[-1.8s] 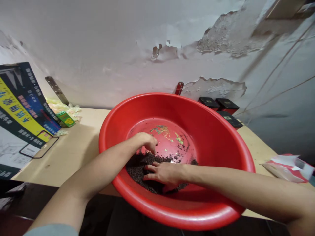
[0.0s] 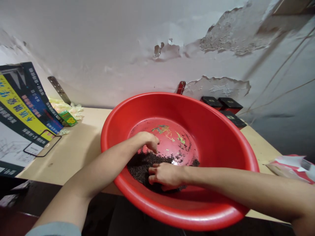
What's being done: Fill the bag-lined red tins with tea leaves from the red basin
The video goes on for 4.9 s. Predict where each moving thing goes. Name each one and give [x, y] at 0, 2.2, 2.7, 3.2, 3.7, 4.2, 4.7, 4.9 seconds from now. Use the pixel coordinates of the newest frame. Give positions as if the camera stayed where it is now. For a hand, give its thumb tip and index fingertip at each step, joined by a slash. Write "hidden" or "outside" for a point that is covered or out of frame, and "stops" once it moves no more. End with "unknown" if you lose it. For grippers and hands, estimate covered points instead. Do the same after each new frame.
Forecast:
loose dark tea leaves: [148, 171] [166, 155] [164, 154] stops
left hand: [157, 156]/[159, 144] [150, 143]/[151, 141] [153, 148]/[153, 139] [153, 146]/[154, 138] stops
right hand: [162, 190]/[151, 183] [163, 151]/[158, 142] [167, 145]/[160, 143] [162, 136]/[159, 130] [171, 163]/[158, 141] [166, 143]/[158, 138] [163, 158]/[156, 137] [165, 165]/[154, 144]

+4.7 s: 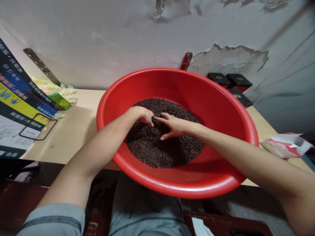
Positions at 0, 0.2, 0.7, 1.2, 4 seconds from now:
left hand: [153, 127]/[153, 118] [152, 127]/[153, 118] [153, 127]/[153, 118] [152, 126]/[154, 116] [111, 60]/[104, 64]
right hand: [162, 138]/[155, 118] [163, 145]/[153, 125] [163, 135]/[152, 130] [163, 118]/[157, 112] [168, 109]/[167, 109]

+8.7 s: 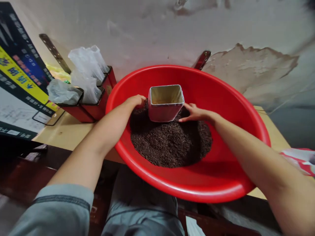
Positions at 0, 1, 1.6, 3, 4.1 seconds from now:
open red tea tin: [165, 104] [165, 107] [148, 117] [144, 118] [143, 118]

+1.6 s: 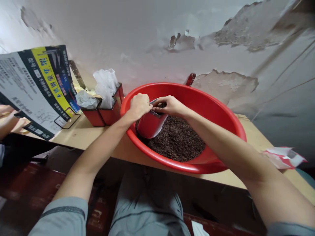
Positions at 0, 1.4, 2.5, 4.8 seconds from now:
loose dark tea leaves: [176, 138] [176, 138] [173, 137] [166, 114]
left hand: [150, 104]/[147, 103] [158, 105]/[160, 107] [150, 109]/[153, 106] unknown
right hand: [152, 109]/[152, 108] [162, 110]/[160, 105] [172, 132]/[170, 128] unknown

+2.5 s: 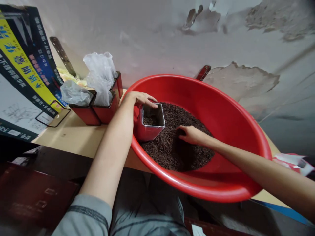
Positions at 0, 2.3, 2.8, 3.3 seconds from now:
open red tea tin: [151, 123] [156, 127] stops
loose dark tea leaves: [177, 139] [171, 113] [171, 113] [177, 139]

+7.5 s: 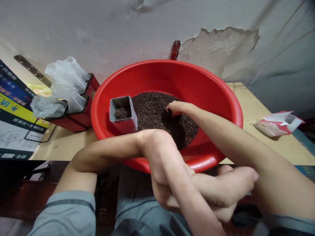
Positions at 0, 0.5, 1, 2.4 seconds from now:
loose dark tea leaves: [162, 118] [163, 117] [159, 124] [159, 127]
right hand: [173, 117]/[167, 114] [166, 121]/[163, 107] [162, 113]/[157, 110] [150, 103]/[151, 101]

